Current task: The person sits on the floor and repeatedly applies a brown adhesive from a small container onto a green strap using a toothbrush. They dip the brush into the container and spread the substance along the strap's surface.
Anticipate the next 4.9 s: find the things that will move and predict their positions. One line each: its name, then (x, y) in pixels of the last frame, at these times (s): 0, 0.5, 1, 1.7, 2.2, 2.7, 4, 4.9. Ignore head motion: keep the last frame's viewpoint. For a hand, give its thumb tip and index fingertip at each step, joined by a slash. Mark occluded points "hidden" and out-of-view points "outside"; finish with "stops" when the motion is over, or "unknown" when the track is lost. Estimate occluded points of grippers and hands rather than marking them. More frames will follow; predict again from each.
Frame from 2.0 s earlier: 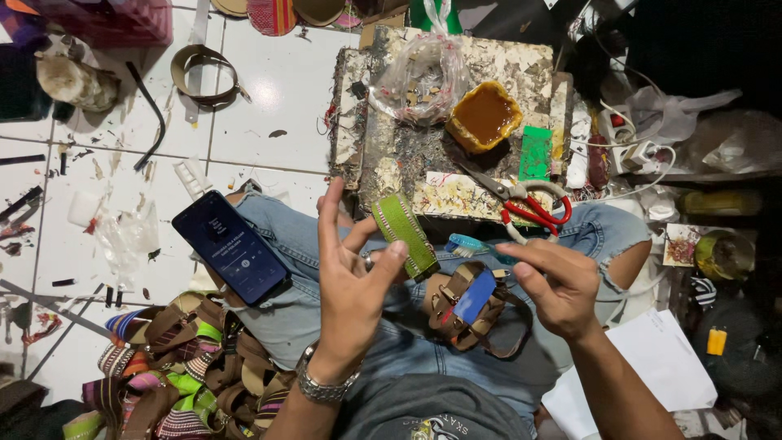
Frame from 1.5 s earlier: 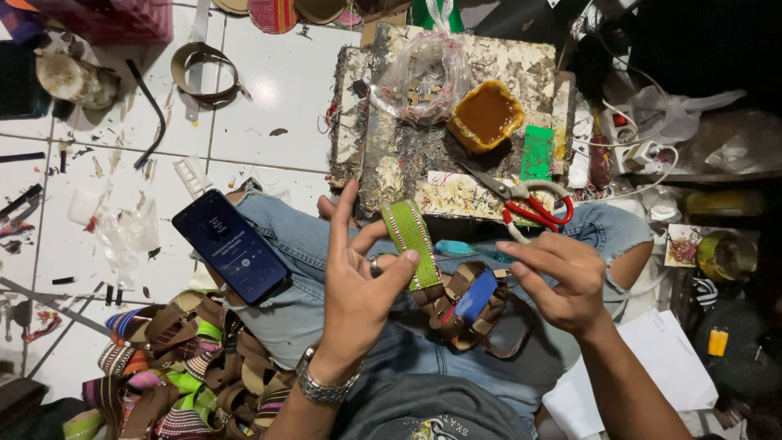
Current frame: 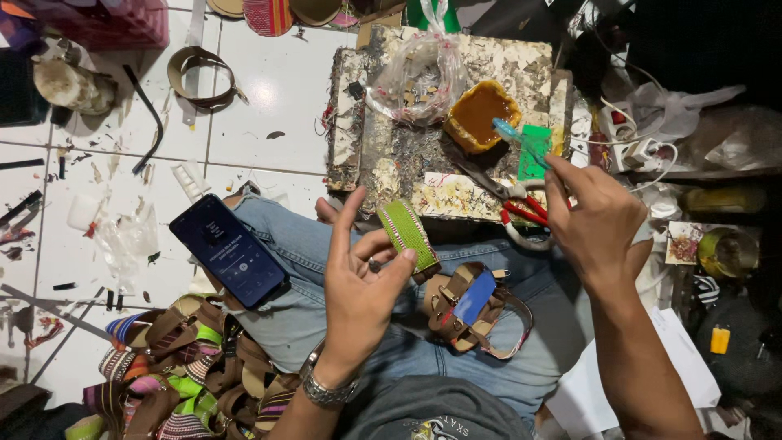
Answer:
green woven strap: (408, 236) (407, 231) (403, 232) (418, 242) (419, 247) (428, 255) (422, 250) (419, 247)
blue toothbrush: (528, 148) (509, 134) (526, 167) (536, 236) (487, 268) (491, 249) (489, 267) (490, 264)
left hand: (416, 255)/(360, 190) (414, 250)/(369, 192) (408, 247)/(369, 195) (419, 253)/(397, 209) (421, 257)/(400, 213) (430, 264)/(411, 218) (422, 261)/(404, 218) (420, 257)/(399, 212)
right hand: (548, 171)/(547, 158) (527, 150)/(524, 146) (551, 189)/(546, 178) (568, 249)/(563, 231) (529, 271)/(518, 259) (527, 258)/(522, 245) (529, 272)/(519, 258) (531, 272)/(520, 259)

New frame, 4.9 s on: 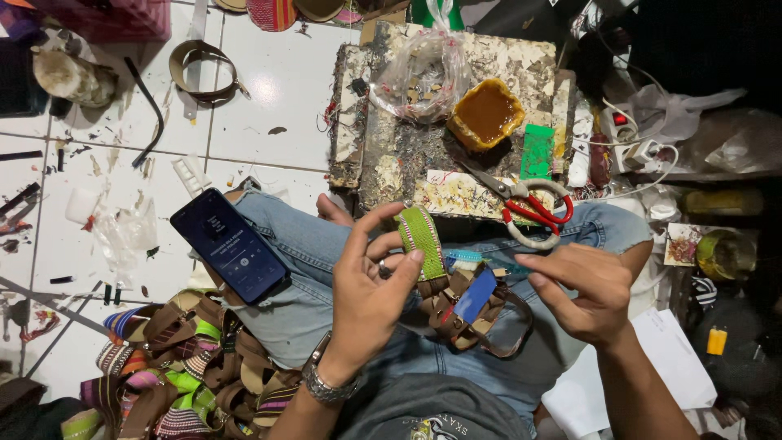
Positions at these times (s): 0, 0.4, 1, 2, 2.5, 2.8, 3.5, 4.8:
green woven strap: (422, 243) (418, 239) (415, 239) (432, 257) (428, 250) (421, 243) (409, 233) (446, 296)
blue toothbrush: (491, 262) (488, 251) (488, 268) (495, 250) (492, 258) (492, 277) (497, 248) (491, 225)
left hand: (422, 253)/(402, 208) (419, 251)/(393, 205) (410, 249)/(384, 198) (432, 269)/(416, 220) (428, 262)/(410, 215) (420, 255)/(397, 208) (404, 247)/(373, 199) (428, 283)/(447, 249)
right hand: (532, 270)/(521, 256) (530, 269)/(519, 253) (527, 274)/(518, 262) (533, 262)/(529, 251) (533, 269)/(527, 258) (535, 283)/(525, 270) (527, 262)/(522, 247) (474, 272)/(456, 257)

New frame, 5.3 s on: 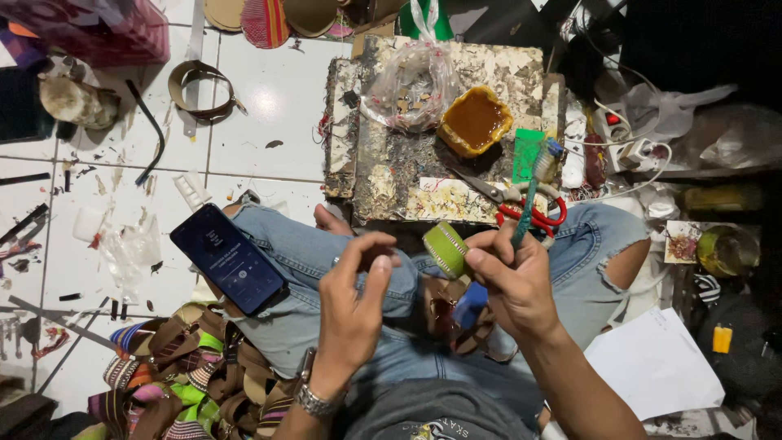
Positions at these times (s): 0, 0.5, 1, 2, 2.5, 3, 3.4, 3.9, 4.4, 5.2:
green woven strap: (446, 249) (412, 260) (402, 265) (411, 256) (410, 245) (407, 245) (413, 245) (408, 248) (414, 248) (418, 254)
blue toothbrush: (532, 196) (495, 240) (478, 258) (487, 259) (519, 151) (500, 131) (514, 136) (513, 142) (513, 170) (521, 169)
left hand: (384, 259)/(394, 244) (385, 260)/(406, 249) (381, 258)/(376, 239) (416, 256)/(408, 221) (413, 250)/(402, 213) (412, 249)/(401, 216) (416, 253)/(402, 227) (412, 255)/(402, 219) (413, 250)/(408, 219) (420, 256)/(411, 217)
right hand: (471, 256)/(509, 265) (441, 277)/(475, 292) (430, 284)/(464, 301) (449, 282)/(444, 275) (548, 179)/(545, 161) (516, 146)/(517, 145) (537, 159)/(534, 146) (535, 162)/(535, 152) (541, 193)/(536, 182) (546, 194)/(543, 181)

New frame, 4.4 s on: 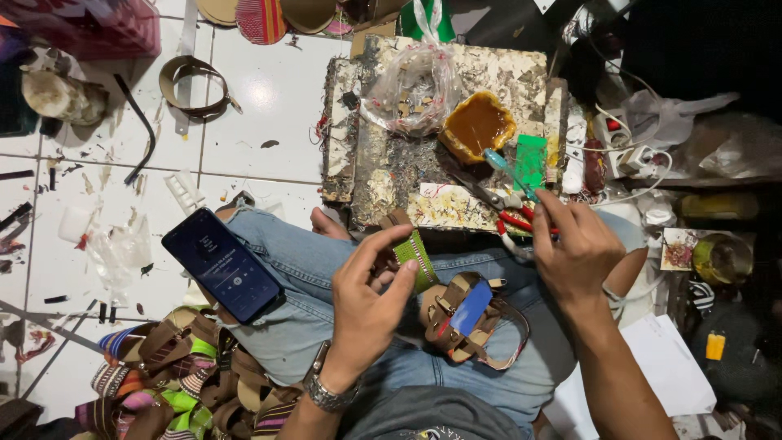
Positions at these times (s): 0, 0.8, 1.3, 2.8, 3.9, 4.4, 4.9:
green woven strap: (415, 259) (420, 266) (419, 266) (430, 293) (429, 290) stops
blue toothbrush: (516, 178) (524, 178) (548, 192) (494, 263) (491, 275) (488, 265) (480, 258)
left hand: (415, 262)/(410, 229) (422, 267)/(413, 228) (415, 261)/(414, 228) (431, 284)/(431, 253) (429, 282)/(427, 249) (428, 280)/(426, 245) (426, 281)/(422, 244)
right hand: (544, 202)/(539, 191) (549, 203)/(546, 190) (581, 219)/(571, 206) (522, 270)/(522, 261) (524, 274)/(519, 265) (520, 278)/(514, 264) (509, 278)/(499, 263)

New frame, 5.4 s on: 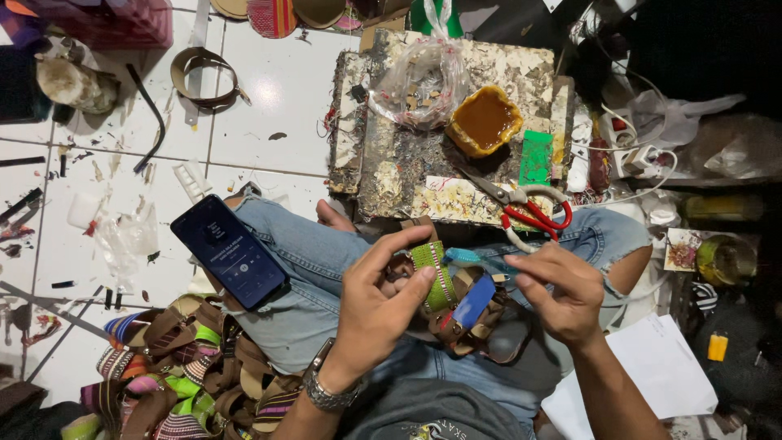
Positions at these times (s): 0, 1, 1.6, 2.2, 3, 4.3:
blue toothbrush: (487, 260) (493, 281) (484, 269) (488, 276) (488, 279) (499, 283)
left hand: (433, 269)/(431, 235) (431, 269)/(429, 232) (428, 265)/(423, 225) (422, 265)/(415, 222) (429, 265)/(425, 228) (426, 264)/(421, 226)
right hand: (518, 275)/(513, 259) (537, 282)/(527, 269) (516, 280)/(508, 266) (526, 279)/(515, 271) (533, 278)/(520, 268) (539, 284)/(527, 273)

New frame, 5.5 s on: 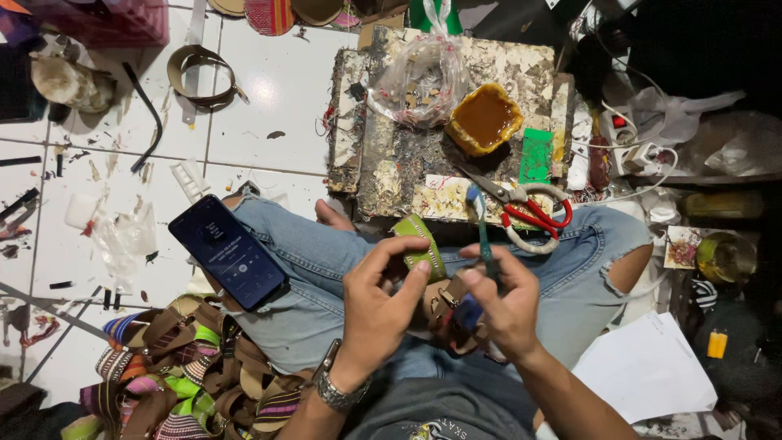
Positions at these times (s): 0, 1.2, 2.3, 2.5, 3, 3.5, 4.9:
green woven strap: (419, 246) (420, 245) (431, 258) (434, 264) (433, 265) (432, 264) (425, 261)
blue toothbrush: (484, 235) (523, 135) (501, 252) (492, 259) (497, 253) (494, 253) (488, 259)
left hand: (425, 264)/(427, 245) (424, 257)/(417, 232) (435, 267)/(416, 225) (436, 272)/(416, 225) (436, 275)/(414, 224) (435, 276)/(414, 226) (429, 268)/(401, 216)
right hand: (469, 274)/(463, 256) (546, 156)/(542, 149) (534, 268)/(526, 256) (519, 275)/(511, 262) (524, 269)/(519, 256) (531, 265)/(527, 252) (519, 273)/(515, 260)

